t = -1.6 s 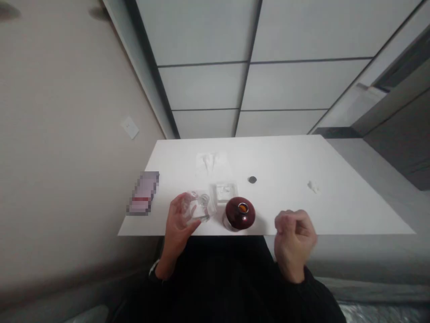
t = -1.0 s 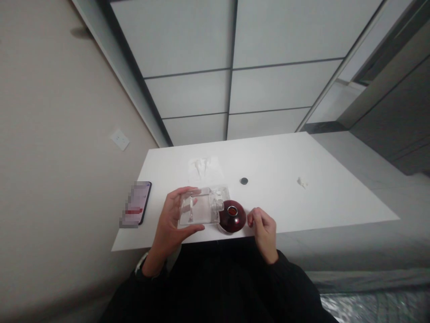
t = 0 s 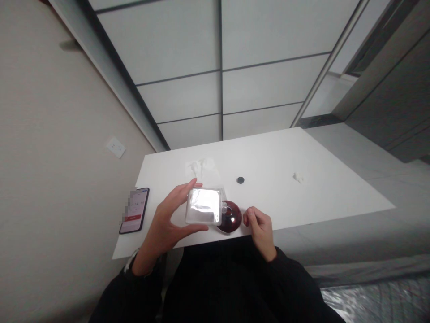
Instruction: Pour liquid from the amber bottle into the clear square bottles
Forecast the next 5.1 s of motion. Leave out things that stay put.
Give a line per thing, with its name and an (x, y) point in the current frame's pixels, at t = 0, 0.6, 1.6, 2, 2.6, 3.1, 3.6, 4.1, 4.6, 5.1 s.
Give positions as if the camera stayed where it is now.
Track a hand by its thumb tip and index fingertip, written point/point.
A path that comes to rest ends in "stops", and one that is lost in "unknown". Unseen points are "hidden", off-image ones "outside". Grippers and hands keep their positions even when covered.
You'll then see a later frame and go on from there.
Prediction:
flat clear glass bottle: (205, 206) (208, 206) (213, 205) (214, 206) (216, 206) (219, 207) (223, 207) (226, 207) (230, 208) (232, 210)
left hand: (209, 226)/(198, 181) (213, 228)/(203, 176) (215, 227)/(215, 176) (214, 228)/(218, 175) (217, 229)/(224, 178) (219, 229)/(227, 178) (221, 228)/(231, 183) (223, 225)/(237, 183) (222, 223)/(241, 184) (221, 223)/(246, 185)

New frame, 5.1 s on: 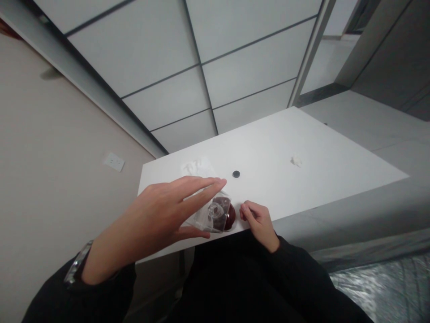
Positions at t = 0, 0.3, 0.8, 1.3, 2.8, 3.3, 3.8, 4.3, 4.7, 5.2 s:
flat clear glass bottle: (212, 213) (215, 212) (217, 212) (204, 203) (185, 204) (185, 204) (182, 201) stops
square clear glass bottle: hidden hidden hidden hidden (209, 199) (209, 199) (209, 199) (209, 199) (212, 197) (218, 198)
round amber bottle: (226, 216) (226, 216) (226, 216) (226, 216) (226, 216) (226, 216) (222, 213) (243, 212) (243, 210) (248, 203)
left hand: (206, 225)/(222, 185) (206, 224)/(224, 186) (209, 223)/(228, 186) (203, 224)/(208, 175) (188, 215)/(178, 200) (187, 213)/(178, 201) (191, 219)/(170, 201) (210, 209)/(195, 192) (215, 208)/(197, 187) (218, 210)/(202, 191)
right hand: (241, 204)/(244, 221) (241, 204)/(244, 221) (241, 203)/(244, 222) (241, 204)/(244, 222) (240, 210)/(244, 221) (250, 239)/(249, 225) (214, 233)/(232, 201) (234, 222)/(246, 196) (231, 222)/(246, 192) (229, 215)/(242, 192)

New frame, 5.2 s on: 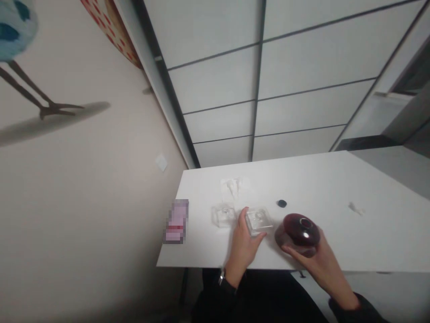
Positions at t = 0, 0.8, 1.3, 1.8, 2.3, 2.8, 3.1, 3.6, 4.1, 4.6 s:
square clear glass bottle: (257, 221) (252, 223) (251, 233) (242, 241) (240, 221) (240, 214) (240, 212) (241, 213) (241, 212) (245, 212)
round amber bottle: (298, 236) (292, 234) (287, 233) (269, 233) (264, 229) stops
left hand: (259, 234)/(244, 208) (255, 231)/(244, 209) (258, 241)/(245, 215) (248, 250)/(231, 218) (246, 232)/(236, 199) (247, 223)/(240, 192) (244, 220)/(243, 191) (235, 220)/(246, 191) (231, 219)/(247, 191) (236, 216)/(254, 192)
right hand: (277, 243)/(290, 222) (280, 238)/(297, 218) (281, 241)/(295, 222) (265, 247)/(271, 222) (262, 245)/(266, 215) (261, 243)/(269, 211) (263, 245)/(268, 220) (263, 241)/(264, 216) stops

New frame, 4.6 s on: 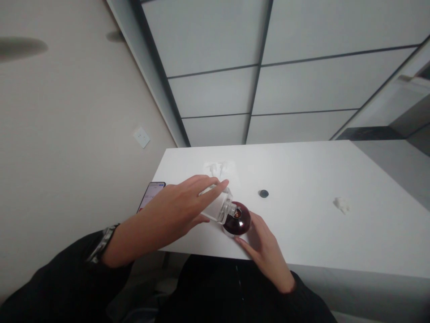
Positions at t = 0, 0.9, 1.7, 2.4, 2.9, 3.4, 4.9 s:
left hand: (204, 210)/(227, 185) (204, 208)/(227, 185) (202, 209)/(228, 184) (199, 205)/(226, 184) (201, 199)/(228, 183) (203, 198)/(231, 185) (206, 197)/(224, 192)

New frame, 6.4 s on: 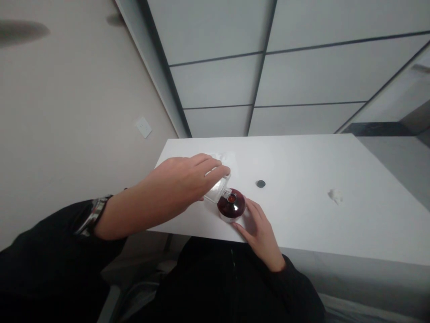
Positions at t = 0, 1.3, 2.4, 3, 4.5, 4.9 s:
square clear glass bottle: (216, 187) (219, 188) (221, 188) (221, 189) (223, 194) (224, 194)
left hand: (204, 182)/(219, 180) (203, 185)/(223, 181) (204, 184)/(222, 181) (206, 182)/(222, 181) (209, 182)/(227, 182) (210, 183)/(228, 184)

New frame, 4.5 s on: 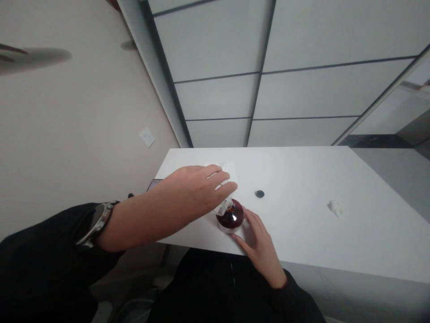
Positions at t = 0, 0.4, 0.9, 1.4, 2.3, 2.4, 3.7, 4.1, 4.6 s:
square clear glass bottle: (222, 205) (223, 205) (225, 206) (227, 209) (232, 214) (233, 214) hidden hidden (205, 195)
left hand: (209, 193)/(226, 193) (210, 194)/(227, 195) (213, 194)/(228, 196) (215, 197)/(228, 198) (223, 199)/(233, 204) (224, 199)/(234, 204) (229, 202)/(233, 208) (229, 200)/(235, 208) (200, 205)/(220, 179)

